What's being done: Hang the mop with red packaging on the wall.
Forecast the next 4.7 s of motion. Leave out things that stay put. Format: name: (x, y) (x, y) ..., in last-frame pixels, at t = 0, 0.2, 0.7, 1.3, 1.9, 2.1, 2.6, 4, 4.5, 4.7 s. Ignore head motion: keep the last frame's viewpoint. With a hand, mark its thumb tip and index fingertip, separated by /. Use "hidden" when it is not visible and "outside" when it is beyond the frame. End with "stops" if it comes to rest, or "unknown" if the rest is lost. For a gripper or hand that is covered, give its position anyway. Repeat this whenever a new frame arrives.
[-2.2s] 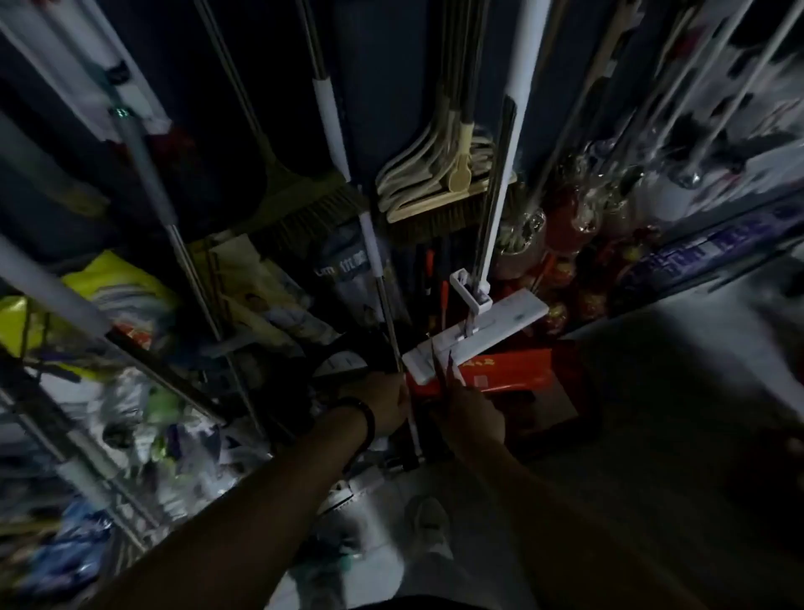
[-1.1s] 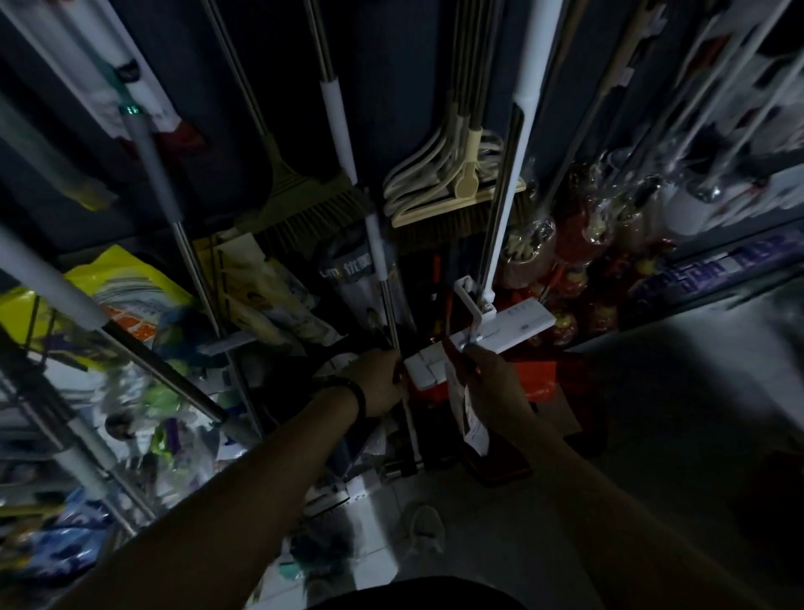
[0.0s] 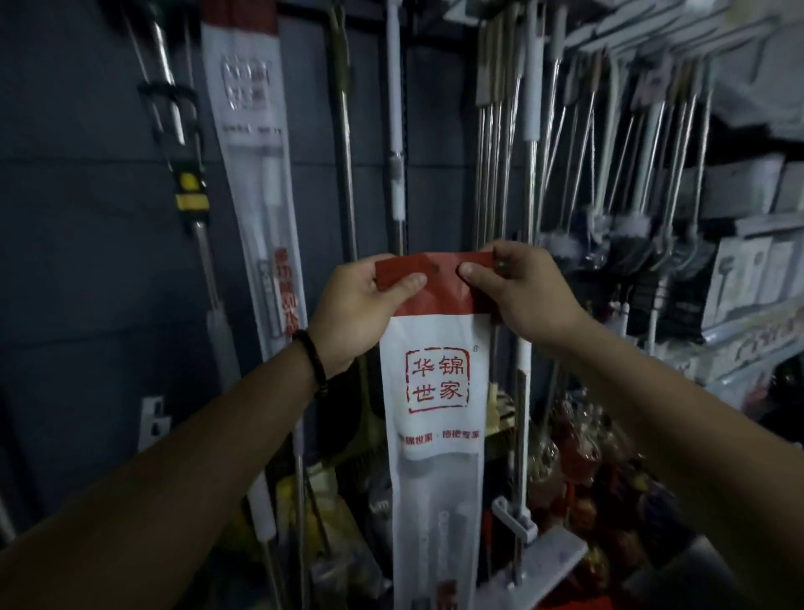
mop in red and white packaging: (433, 440) (408, 366) (318, 185) (272, 125) (279, 150) (281, 176) (320, 363) stops
mop in red and white packaging: hidden hidden hidden hidden hidden hidden hidden outside (553, 604) (548, 590)
left hand: (421, 276)/(422, 271) (391, 199)/(392, 195) outside outside outside (236, 17)/outside (374, 321)/(368, 318) outside (501, 560)/(487, 543) (513, 494)/(483, 451)
right hand: (465, 265)/(469, 278) (423, 197)/(430, 200) outside outside outside (294, 15)/(313, 25) (377, 302)/(386, 309) outside (555, 534)/(551, 543) (549, 480)/(543, 481)

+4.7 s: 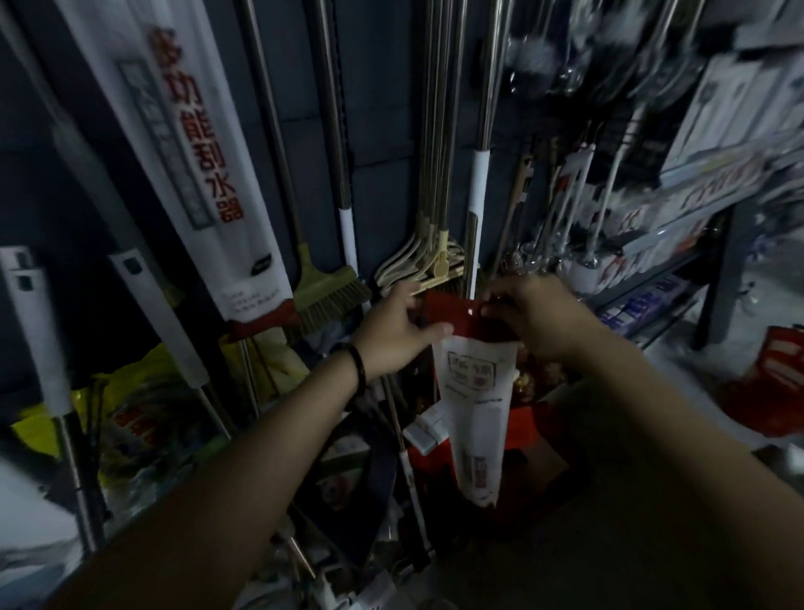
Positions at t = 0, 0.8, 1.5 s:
mop in red and white packaging: (477, 402) (237, 48) outside
left hand: (451, 325)/(423, 288) outside unknown
right hand: (488, 308)/(482, 311) outside unknown

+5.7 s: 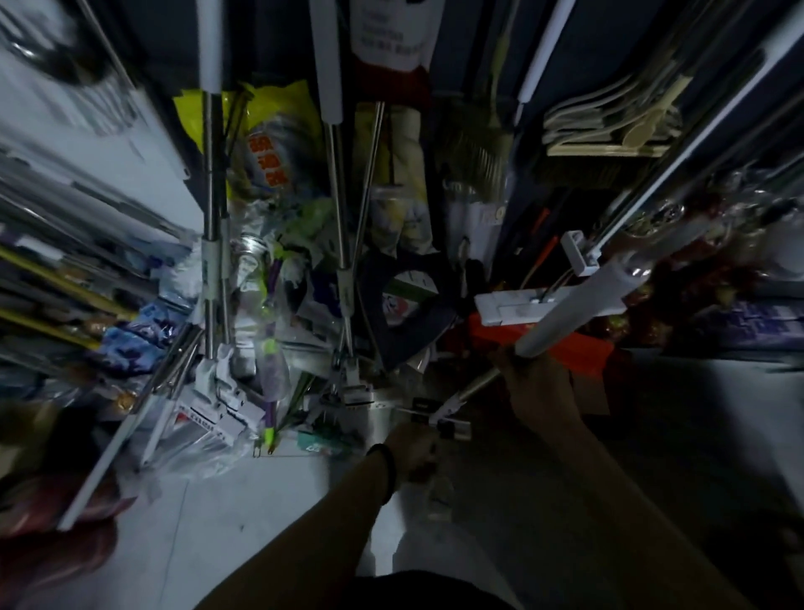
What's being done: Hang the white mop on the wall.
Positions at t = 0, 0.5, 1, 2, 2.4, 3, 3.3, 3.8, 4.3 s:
white mop with black-banded head: (502, 369) (527, 390) (571, 390) (471, 336) (539, 169) hidden hidden hidden hidden
right hand: (500, 356)/(503, 372) (570, 360)/(563, 374) (492, 416)/(482, 392) (481, 350)/(473, 315) (539, 200)/(527, 173) outside unknown

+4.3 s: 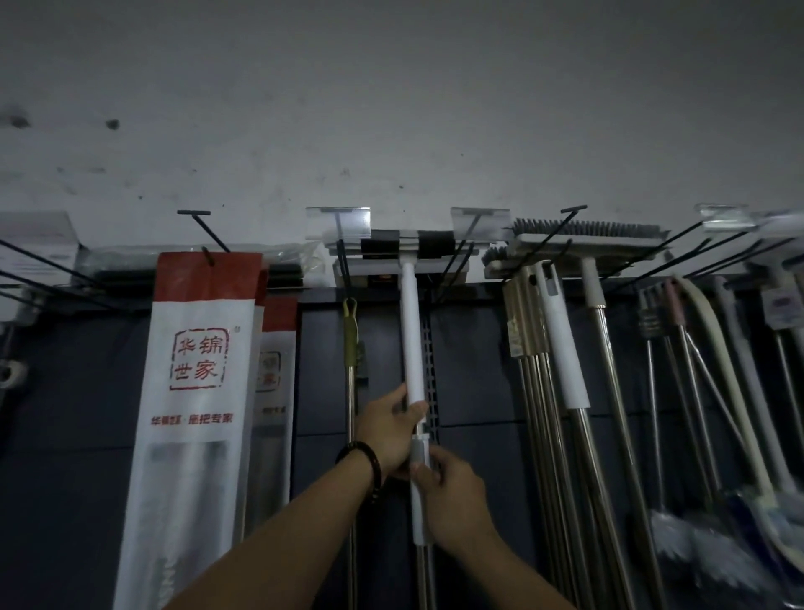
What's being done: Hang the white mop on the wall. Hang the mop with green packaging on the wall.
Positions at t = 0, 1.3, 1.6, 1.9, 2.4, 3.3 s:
white mop with black-banded head: (418, 440) outside stops
left hand: (425, 399)/(422, 381) outside unknown
right hand: (417, 457)/(411, 450) outside unknown

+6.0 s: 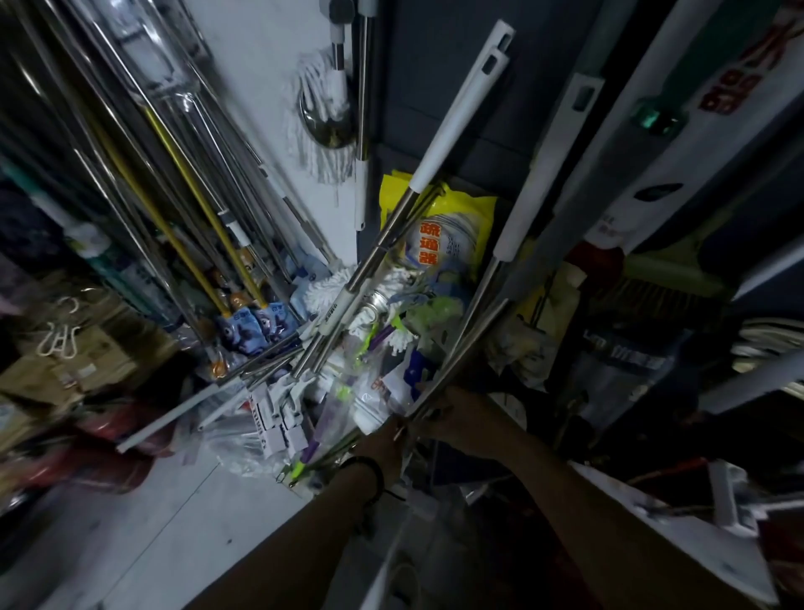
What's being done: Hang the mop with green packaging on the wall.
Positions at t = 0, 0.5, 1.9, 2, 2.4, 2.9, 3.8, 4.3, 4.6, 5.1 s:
sponge mop with green packaging: (465, 352) (433, 393) (403, 523) (395, 531) (340, 530) (312, 480) (433, 199) outside hidden hidden
steel mop with white grip and white packaging: (477, 308) (477, 308) (477, 308) (477, 308) (477, 308) (469, 345) (558, 146) hidden hidden hidden
left hand: (406, 434)/(404, 423) (359, 510)/(362, 508) (314, 515)/(350, 530) (289, 508)/(326, 523) (238, 466)/(262, 463) (267, 441)/(276, 418) (444, 217)/(440, 175) outside unknown
right hand: (409, 430)/(418, 398) (372, 448)/(375, 449) (343, 536)/(362, 536) (340, 534)/(370, 538) (328, 560)/(365, 544) (320, 425)/(426, 353) (459, 212)/(467, 188) outside unknown

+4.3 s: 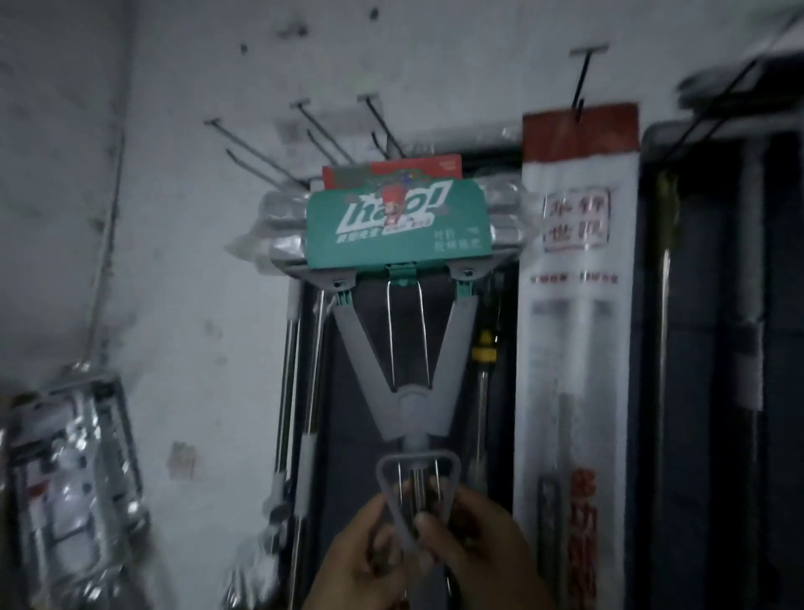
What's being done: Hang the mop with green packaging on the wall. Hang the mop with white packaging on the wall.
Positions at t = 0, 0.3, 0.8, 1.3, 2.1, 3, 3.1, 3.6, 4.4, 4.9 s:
sponge mop with green packaging: (417, 447) (428, 324) (453, 237) (471, 241) (479, 272) (465, 478) stops
left hand: (428, 550)/(427, 494) (443, 428)/(438, 367) (456, 284)/(472, 252) (476, 274)/(484, 256) (476, 333)/(484, 317) outside outside outside unknown
right hand: (421, 521)/(412, 490) (430, 389)/(429, 354) (459, 257)/(450, 259) (477, 260)/(471, 275) (466, 321)/(509, 289) outside outside outside outside unknown

